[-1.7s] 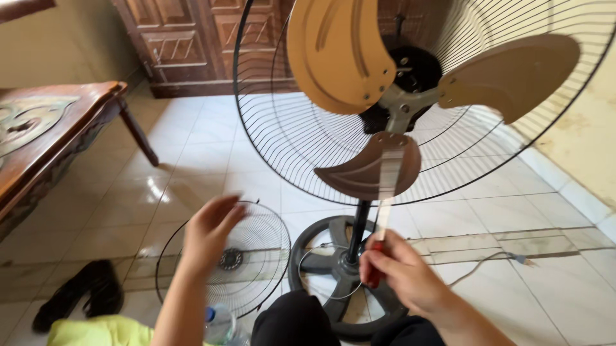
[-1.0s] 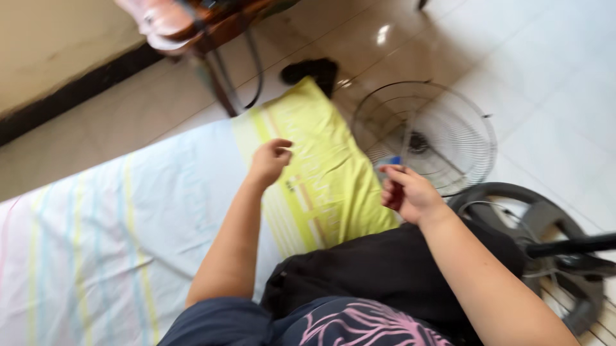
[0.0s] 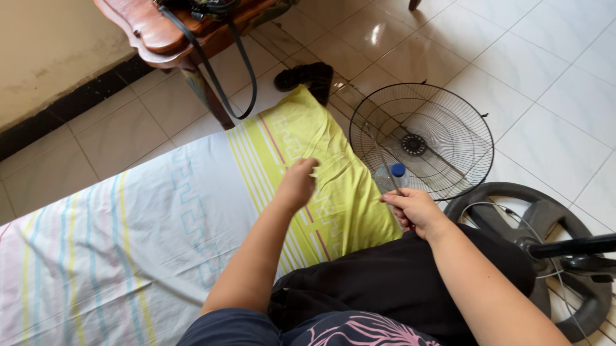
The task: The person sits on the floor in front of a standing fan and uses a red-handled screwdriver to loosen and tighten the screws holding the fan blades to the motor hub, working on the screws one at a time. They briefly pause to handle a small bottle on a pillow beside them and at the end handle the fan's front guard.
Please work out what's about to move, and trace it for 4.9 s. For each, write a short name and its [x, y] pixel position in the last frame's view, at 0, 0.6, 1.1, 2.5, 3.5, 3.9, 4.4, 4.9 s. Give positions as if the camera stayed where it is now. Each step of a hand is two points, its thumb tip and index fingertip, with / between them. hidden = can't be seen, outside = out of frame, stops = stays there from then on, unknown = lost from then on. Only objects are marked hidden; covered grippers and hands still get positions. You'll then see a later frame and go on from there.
red-handled screwdriver: [391, 179] [405, 174] [464, 179] hidden hidden hidden hidden hidden
left hand: [313, 178]/[318, 165] [390, 203]/[401, 183] [429, 213]/[433, 190] outside outside outside outside outside
right hand: [385, 196]/[382, 201] [394, 196]/[390, 197] [439, 203]/[433, 201] outside outside outside outside outside

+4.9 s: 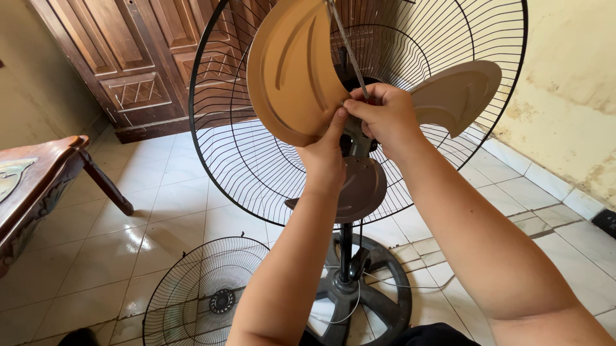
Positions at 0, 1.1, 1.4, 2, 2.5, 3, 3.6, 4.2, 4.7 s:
red-handled screwdriver: [355, 65] [388, 100] [430, 136] [428, 140] [436, 144] [436, 143] [434, 153] [438, 136] [434, 142]
three-blade tan fan propeller: [358, 128] [364, 132] [364, 133] [367, 132] [366, 134] [366, 135] [366, 137] [363, 135] [361, 136]
left hand: [341, 113]/[329, 101] [342, 109]/[333, 104] [343, 109]/[338, 106] [348, 107]/[340, 102] [348, 107]/[342, 103] [348, 107]/[344, 104] [348, 110]/[343, 105] [340, 114]/[337, 103] [337, 116]/[334, 105]
right hand: [350, 101]/[354, 99] [398, 140]/[398, 117] [460, 164]/[457, 144] [459, 169]/[453, 151] [469, 171]/[463, 154] [465, 170]/[459, 154] [468, 186]/[462, 157] [488, 169]/[496, 149] [473, 178]/[509, 141]

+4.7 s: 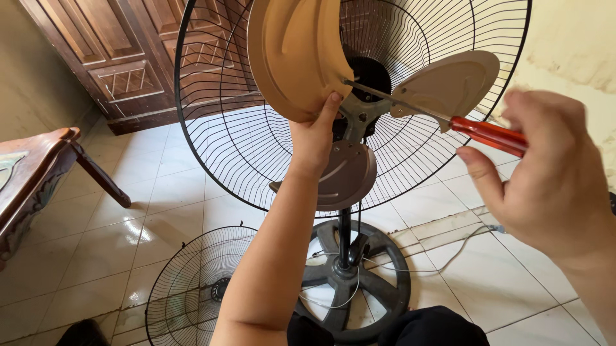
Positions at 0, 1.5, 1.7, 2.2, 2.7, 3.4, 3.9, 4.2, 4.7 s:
red-handled screwdriver: [436, 116] [422, 121] [428, 121] [427, 121] [418, 123] [425, 115] [427, 113] [424, 122] [432, 103]
left hand: [335, 96]/[333, 84] [335, 96]/[333, 90] [336, 97]/[336, 92] [335, 96]/[335, 92] [335, 98]/[334, 92] [336, 98]/[336, 94] [335, 99]/[334, 95] [335, 101]/[335, 98] [340, 98]/[342, 91]
right hand: [476, 152]/[513, 110] [451, 160]/[477, 126] [464, 149]/[505, 96] [455, 152]/[497, 100] [439, 163]/[476, 122] [452, 151]/[481, 129] [462, 139]/[485, 121] [460, 149]/[466, 127] [453, 128]/[465, 107]

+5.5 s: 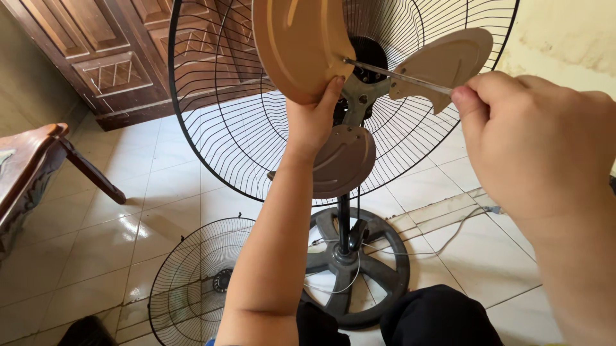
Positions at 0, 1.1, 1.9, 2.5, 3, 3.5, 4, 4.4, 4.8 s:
red-handled screwdriver: [439, 88] [441, 91] [431, 99] [426, 98] [429, 103] [443, 133] [368, 178] [265, 231] [210, 314]
three-blade tan fan propeller: [361, 98] [360, 106] [361, 105] [357, 107] [358, 106] [359, 110] [309, 179] stops
small metal screw: [345, 60] [344, 70] [344, 70] [340, 69] [342, 68] [338, 79] [338, 79] hidden hidden
left hand: [338, 80]/[340, 73] [335, 87]/[336, 79] [336, 87]/[337, 81] [332, 87]/[335, 81] [332, 85]/[334, 79] [329, 98]/[325, 87] [281, 190]/[277, 176] [168, 332]/[167, 320] outside
right hand: [453, 93]/[475, 97] [460, 106]/[469, 85] [456, 119]/[445, 94] [444, 114]/[457, 104] [441, 111]/[461, 120] [448, 142]/[462, 129] [393, 190]/[397, 173] [292, 241]/[277, 247] [222, 336]/[223, 332]

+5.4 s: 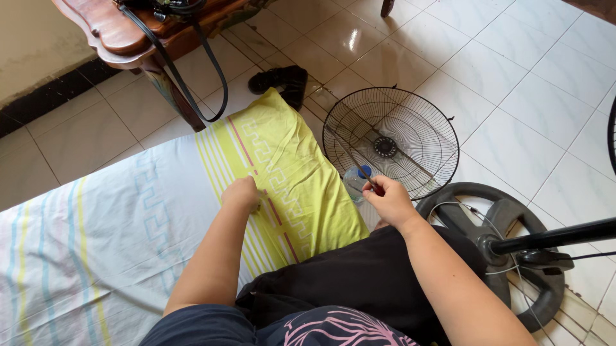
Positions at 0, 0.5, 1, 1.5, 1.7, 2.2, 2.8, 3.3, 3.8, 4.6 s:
red-handled screwdriver: [362, 171] [363, 171] [369, 165] [378, 165] [381, 165] [566, 263] outside hidden hidden outside
small metal screw: hidden hidden [365, 187] [373, 183] [378, 184] [529, 237] outside outside outside outside
left hand: [254, 206]/[249, 190] [266, 194]/[259, 189] [362, 180]/[366, 180] [370, 181]/[369, 178] [372, 181]/[372, 179] [489, 169]/[494, 161] unknown
right hand: [364, 193]/[366, 193] [364, 194]/[366, 193] [368, 190]/[369, 184] [375, 189]/[374, 185] [377, 188]/[378, 185] [559, 251]/[562, 246] outside outside outside outside

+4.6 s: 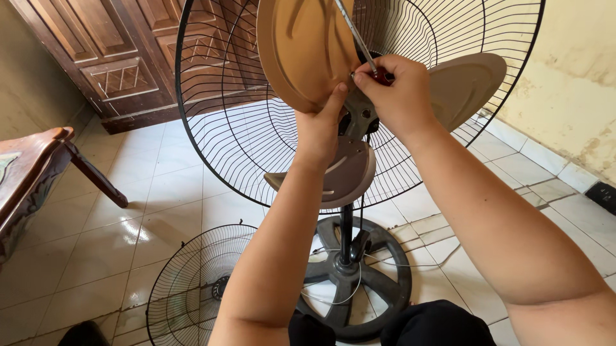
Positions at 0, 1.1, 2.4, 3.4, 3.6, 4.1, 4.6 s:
red-handled screwdriver: [362, 43] [367, 39] [371, 43] [464, 117] [460, 122] [454, 120] [465, 102]
small metal screw: [351, 74] [356, 71] hidden hidden [366, 75] [365, 73] [362, 72]
left hand: [342, 88]/[331, 75] [347, 84]/[340, 74] [350, 82]/[346, 75] [357, 78]/[354, 75] [359, 78]/[355, 75] [359, 74]/[353, 72] [350, 79]/[350, 77]
right hand: [359, 76]/[360, 74] [363, 71]/[365, 68] [361, 72]/[366, 72] [493, 144]/[497, 127] [484, 143]/[487, 127] [478, 148]/[480, 130] [493, 124]/[508, 111]

